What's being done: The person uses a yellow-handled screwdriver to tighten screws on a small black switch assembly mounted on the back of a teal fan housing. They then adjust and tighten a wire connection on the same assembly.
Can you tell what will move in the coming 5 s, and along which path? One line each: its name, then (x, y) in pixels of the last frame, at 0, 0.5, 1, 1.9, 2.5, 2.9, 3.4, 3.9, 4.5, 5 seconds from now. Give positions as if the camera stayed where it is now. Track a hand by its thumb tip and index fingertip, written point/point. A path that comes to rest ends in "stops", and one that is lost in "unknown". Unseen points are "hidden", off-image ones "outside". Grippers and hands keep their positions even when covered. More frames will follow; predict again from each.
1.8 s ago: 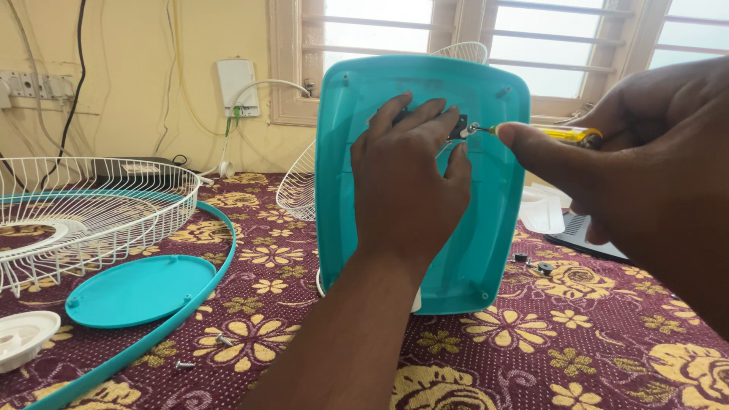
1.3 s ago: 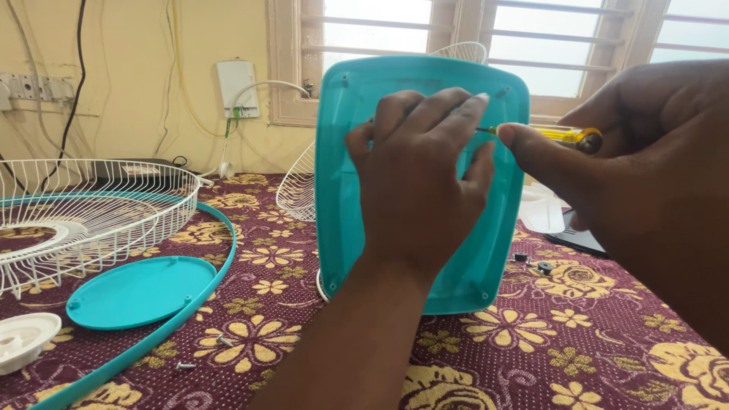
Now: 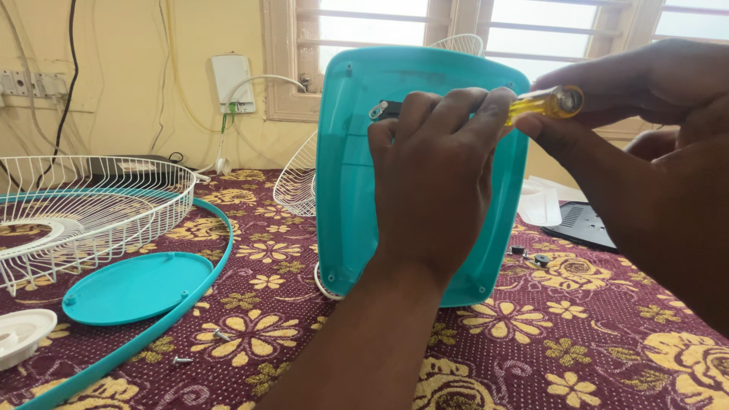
yellow-handled screwdriver: (535, 106) (537, 106) (541, 102) (540, 103) (538, 103) (538, 103) (534, 103) (531, 102) (541, 86) (530, 115)
left hand: (494, 133)/(507, 89) (466, 133)/(443, 84) (441, 137)/(420, 101) (457, 140)/(412, 103) (451, 136)/(417, 107) (449, 138)/(434, 111) (444, 130)/(435, 100) stops
right hand: (535, 129)/(550, 99) (542, 122)/(576, 91) (544, 120)/(583, 82) (545, 126)/(579, 84) (539, 131)/(574, 90) (540, 120)/(584, 80) (542, 128)/(574, 90) (540, 128)/(561, 95) (530, 103)/(561, 72) (544, 110)/(575, 88)

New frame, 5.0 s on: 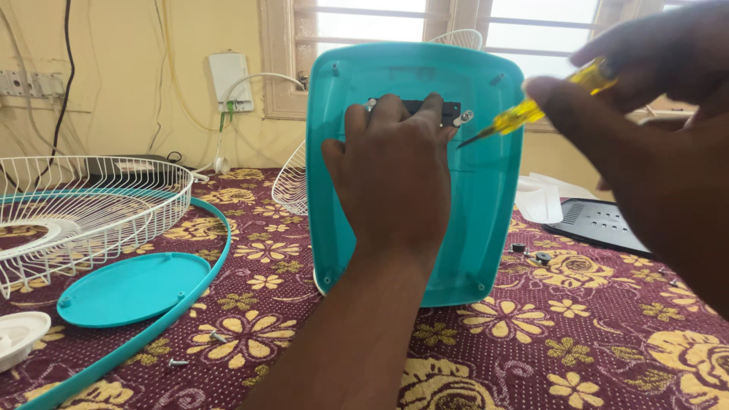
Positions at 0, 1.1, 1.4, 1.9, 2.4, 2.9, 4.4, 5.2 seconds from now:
yellow-handled screwdriver: (529, 110) (535, 97) (535, 101) (532, 112) (542, 119) (522, 119) (532, 114) (533, 125)
right hand: (543, 105)/(575, 83) (531, 115)/(558, 71) (528, 120)/(566, 83) (516, 127)/(566, 109) (522, 133)/(587, 163) (534, 110)/(573, 134) (534, 111)/(554, 111) (555, 113)/(569, 128)

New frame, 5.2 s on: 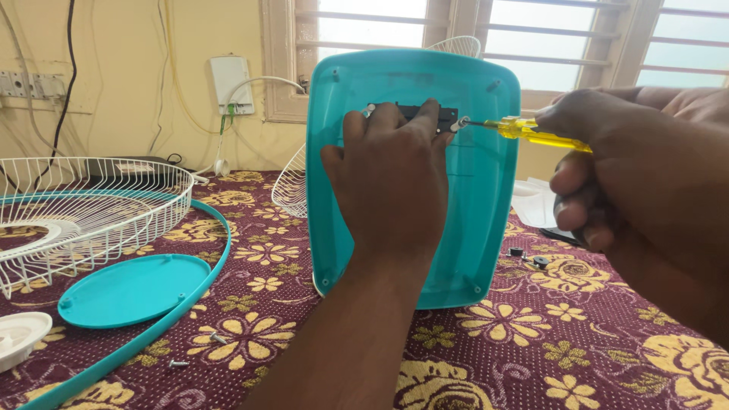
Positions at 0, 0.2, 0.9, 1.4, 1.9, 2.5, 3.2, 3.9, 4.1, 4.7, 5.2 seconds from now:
yellow-handled screwdriver: (531, 132) (530, 137) (505, 117) (507, 127) (524, 137) (512, 124) (541, 116) (539, 113) (538, 113) (537, 109) (535, 99)
right hand: (553, 121)/(567, 136) (540, 122)/(542, 153) (558, 89)/(505, 116) (550, 103)/(497, 142) (533, 140)/(503, 142) (552, 100)/(504, 124) (525, 128)/(525, 109) (523, 120)/(523, 103) (521, 124)/(518, 112) (508, 104)/(515, 115) (508, 92)/(533, 129)

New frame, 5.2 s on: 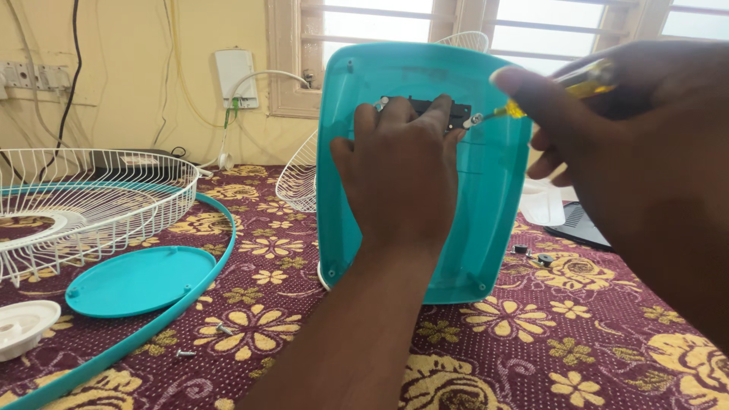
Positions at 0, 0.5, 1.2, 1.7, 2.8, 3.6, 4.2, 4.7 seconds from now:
yellow-handled screwdriver: (547, 93) (560, 94) (545, 101) (538, 107) (545, 87) (554, 86) (551, 88) (553, 92)
right hand: (520, 86)/(543, 124) (541, 107)/(552, 82) (531, 112)/(534, 99) (517, 116)/(532, 111) (518, 92)/(536, 88) (520, 83)/(546, 101) (516, 83)/(548, 105) (513, 84)/(537, 113)

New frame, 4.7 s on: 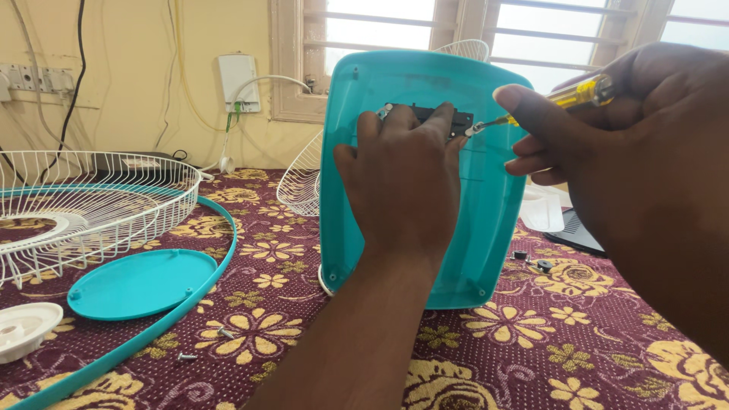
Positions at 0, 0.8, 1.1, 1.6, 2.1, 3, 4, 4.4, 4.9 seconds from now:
yellow-handled screwdriver: (551, 102) (558, 103) (552, 114) (548, 115) (545, 114) (553, 121) (553, 118) (546, 120) (542, 124)
right hand: (513, 94)/(536, 122) (534, 113)/(552, 92) (524, 127)/(538, 108) (518, 125)/(531, 112) (520, 124)/(530, 114) (532, 112)/(533, 115) (530, 135)/(536, 109) (519, 137)/(531, 108) (525, 141)/(512, 115)

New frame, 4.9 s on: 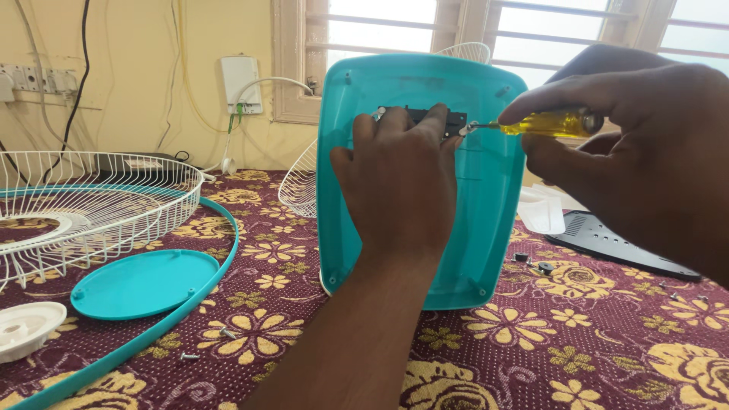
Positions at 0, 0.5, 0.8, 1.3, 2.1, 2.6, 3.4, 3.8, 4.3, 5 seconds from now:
yellow-handled screwdriver: (540, 124) (545, 119) (545, 121) (551, 106) (552, 259) (548, 257) (568, 262) (515, 319) (358, 297) (258, 347)
left hand: (455, 143)/(435, 107) (453, 143)/(436, 105) (456, 141)/(438, 104) (458, 142)/(440, 105) (464, 134)/(432, 106) (505, 102)/(471, 62) (373, 275)/(299, 140) (125, 254)/(49, 183) (111, 324)/(141, 287) (196, 348)/(197, 327)
right hand: (523, 141)/(511, 115) (527, 131)/(533, 103) (525, 131)/(534, 111) (523, 97)/(527, 105) (578, 204)/(549, 250) (514, 234)/(530, 251) (516, 216)/(501, 201) (451, 295)/(464, 298) (340, 349)/(309, 340) (222, 386)/(212, 370)

